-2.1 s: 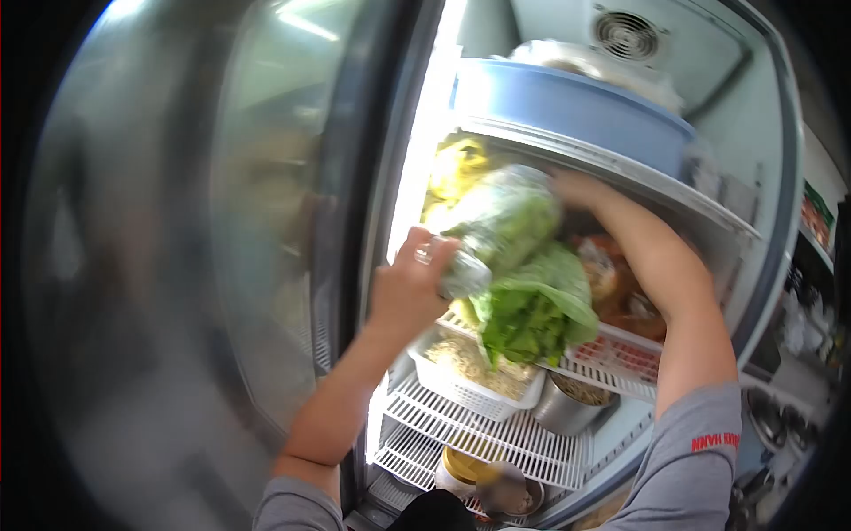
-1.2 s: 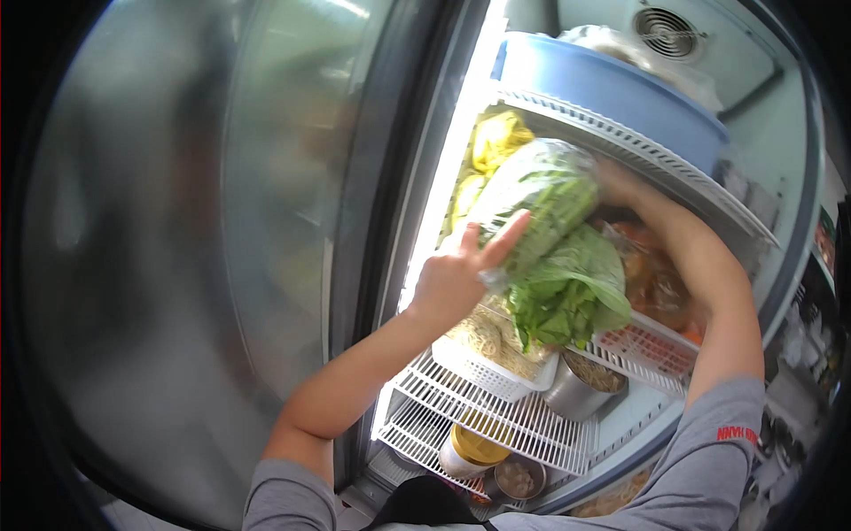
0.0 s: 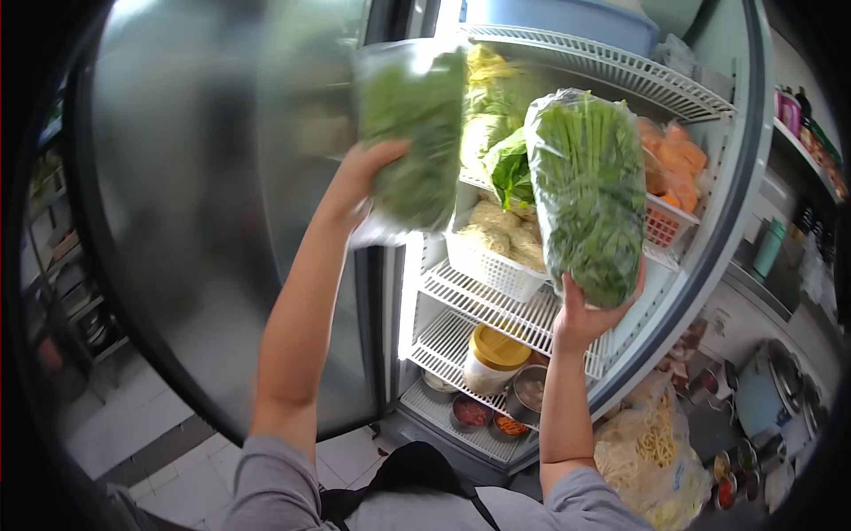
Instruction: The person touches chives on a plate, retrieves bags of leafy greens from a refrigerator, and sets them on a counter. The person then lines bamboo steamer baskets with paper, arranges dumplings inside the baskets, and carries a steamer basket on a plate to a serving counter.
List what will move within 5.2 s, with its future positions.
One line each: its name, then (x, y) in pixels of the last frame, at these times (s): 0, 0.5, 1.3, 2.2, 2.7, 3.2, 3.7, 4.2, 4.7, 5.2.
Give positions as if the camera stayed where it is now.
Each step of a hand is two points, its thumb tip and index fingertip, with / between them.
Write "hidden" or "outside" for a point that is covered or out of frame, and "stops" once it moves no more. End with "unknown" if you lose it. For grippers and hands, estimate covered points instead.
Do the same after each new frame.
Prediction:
clear bag of leafy greens: (412, 139) (269, 471) hidden hidden hidden hidden hidden hidden hidden hidden
clear bag of leafy greens: (588, 196) (297, 408) hidden hidden hidden hidden hidden hidden hidden hidden
glass refrigerator door: (219, 199) (219, 199) (219, 271) (392, 435) (487, 392) hidden hidden hidden hidden hidden
left hand: (400, 146)/(416, 141) (260, 474)/(260, 431) unknown
right hand: (556, 270)/(636, 250) (351, 459)/(336, 396) (181, 442)/(167, 424) outside (501, 495)/(492, 494) unknown

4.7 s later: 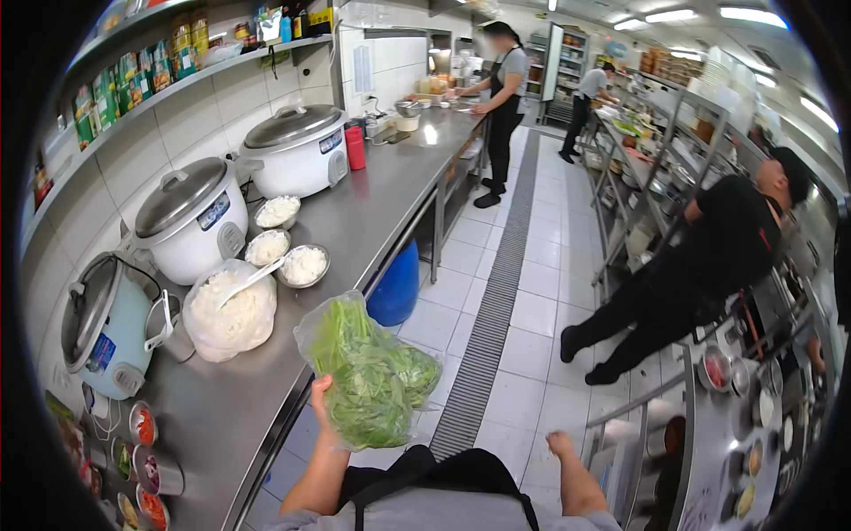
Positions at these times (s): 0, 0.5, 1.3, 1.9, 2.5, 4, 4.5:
clear bag of leafy greens: (356, 373) (451, 203) (498, 132) (540, 114) (551, 105) (588, 105) (598, 110)
clear bag of leafy greens: (415, 373) (484, 204) (515, 137) (553, 118) (562, 110) (600, 118) (607, 113)
left hand: (327, 370)/(358, 352) (432, 195)/(450, 196) (489, 126)/(497, 130) (534, 109)/(541, 113) (546, 101)/(552, 104) (586, 103)/(589, 106) (595, 107)/(600, 111)
right hand: (545, 435)/(546, 440) (526, 373)/(525, 376) (541, 214)/(542, 216) (569, 256)/(569, 258) (571, 165)/(572, 169) (601, 116)/(601, 120) (606, 112)/(609, 115)

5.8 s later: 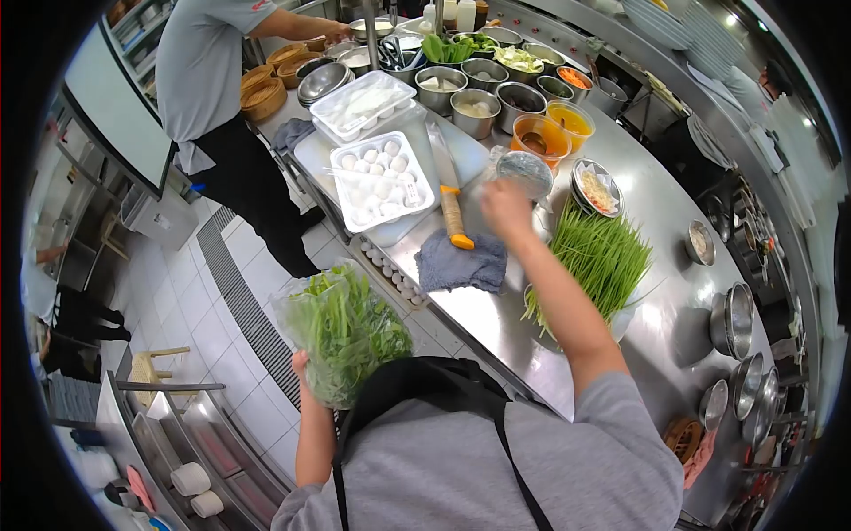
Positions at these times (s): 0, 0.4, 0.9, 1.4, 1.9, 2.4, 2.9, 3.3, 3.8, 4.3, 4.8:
clear bag of leafy greens: (332, 339) (344, 338) (385, 295) (417, 257) (480, 234) (462, 218) (444, 214) stops
clear bag of leafy greens: (386, 337) (398, 338) (451, 305) (466, 288) (465, 272) (464, 258) (473, 244) stops
knife with orange handle: (448, 189) (470, 180) (475, 167) stops
blue-grey cloth: (461, 264) (461, 264) (473, 264) (490, 304) (490, 314) stops
left hand: (301, 351)/(326, 314) (312, 349)/(336, 316) (343, 305)/(377, 271) (381, 231)/(410, 224) (483, 210)/(484, 221) (466, 235)/(452, 193) (433, 208)/(423, 180) (527, 283)/(523, 278) (567, 235)/(570, 227) (584, 222)/(581, 217) (560, 260)/(559, 254)
right hand: (485, 197)/(489, 191) (479, 218)/(487, 203) (456, 260)/(450, 238) (495, 331)/(480, 319) (503, 359)/(500, 331) (494, 354)/(491, 327) (481, 346)/(480, 328) (526, 341)/(537, 350) (567, 302)/(569, 304) (600, 313)/(601, 316) (580, 251)/(580, 251)

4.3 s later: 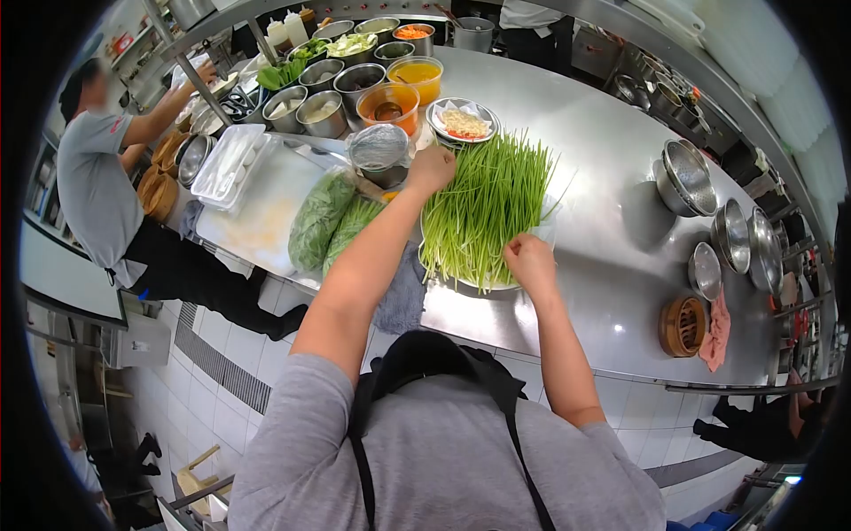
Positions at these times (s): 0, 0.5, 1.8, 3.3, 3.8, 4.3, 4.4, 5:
left hand: (451, 160)/(448, 157) (440, 208)/(439, 202) (440, 238)/(443, 228) (444, 226)/(439, 219) stops
right hand: (507, 239)/(512, 241) (461, 189)/(463, 189) (465, 233)/(474, 224) (474, 235)/(496, 235) (475, 241)/(492, 242) (463, 231)/(480, 220) (461, 229)/(480, 222) (453, 229)/(470, 218)

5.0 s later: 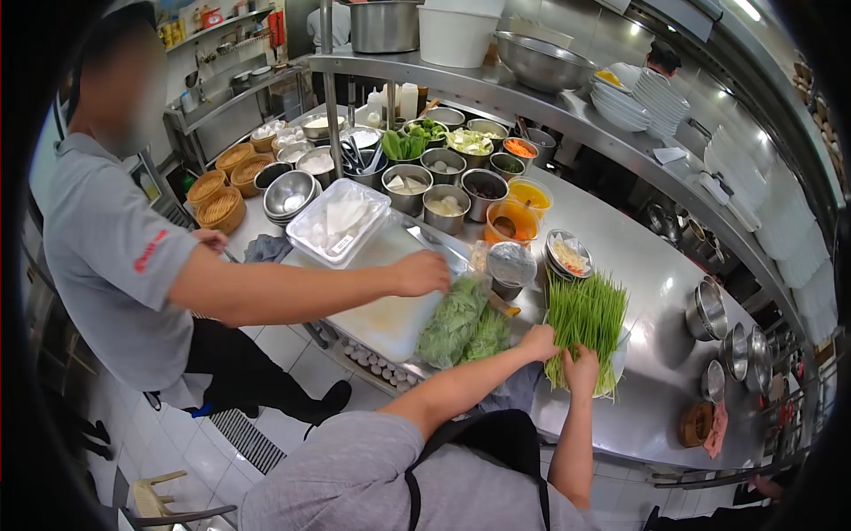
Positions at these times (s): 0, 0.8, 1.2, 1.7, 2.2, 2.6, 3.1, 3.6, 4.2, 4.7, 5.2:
left hand: (556, 347)/(548, 340) (557, 357)/(553, 347) (484, 440)/(484, 433) outside (132, 469)/(129, 462) (85, 388)/(82, 383) (119, 221)/(122, 215) (195, 145)/(198, 142) (262, 133)/(269, 129) (265, 129)/(272, 129) (276, 123)/(281, 121)
right hand: (567, 349)/(579, 341) (569, 351)/(572, 349) (478, 433)/(480, 435) (284, 487)/(286, 480) (239, 441)/(244, 438) (104, 351)/(106, 350) (157, 227)/(159, 225) (250, 129)/(256, 124) (262, 138)/(267, 135) (266, 129)/(271, 125) (269, 124)/(274, 120)

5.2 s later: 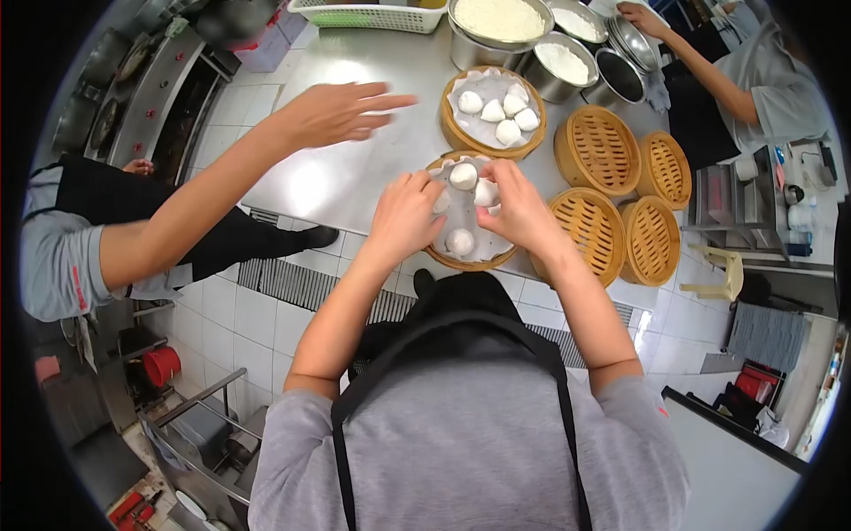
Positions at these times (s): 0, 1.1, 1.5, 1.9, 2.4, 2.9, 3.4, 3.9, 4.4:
bamboo steamer basket with dumplings: (465, 211) (465, 211) (465, 211) (465, 211) (470, 211) (437, 195) (385, 166) stops
white dumpling: (439, 199) (466, 214) (466, 214) (466, 214) (464, 215) (432, 200) (407, 184) (380, 168) (380, 168)
white dumpling: (463, 175) (476, 179) (472, 185) (472, 185) (471, 185) (438, 171) (379, 142) stops
white dumpling: hidden (495, 186) (497, 187) (498, 187) (498, 188) (464, 172) (403, 138) stops
white dumpling: (485, 192) (502, 219) (502, 219) (500, 231) (499, 234) (467, 217) (411, 180) stops
white dumpling: (460, 242) (460, 242) (460, 242) (465, 246) (463, 246) (430, 231) (384, 198) stops
white dumpling: hidden hidden (445, 195) (438, 199) (438, 200) (403, 187) (379, 174) (353, 161) (353, 161)
left hand: (437, 208)/(441, 182) (477, 183)/(475, 164) (457, 190)/(456, 179) (465, 253)/(459, 236) (440, 172)/(433, 153) (385, 161)/(383, 159) (389, 157)/(391, 138) (590, 160)/(588, 130) (589, 216)/(596, 194)
right hand: (477, 206)/(480, 175) (501, 186)/(505, 164) (492, 196)/(492, 181) (502, 238)/(508, 220) (517, 201)/(527, 187) (501, 208)/(505, 189) (457, 218)/(456, 195) (602, 281)/(603, 282) (638, 278)/(664, 272)

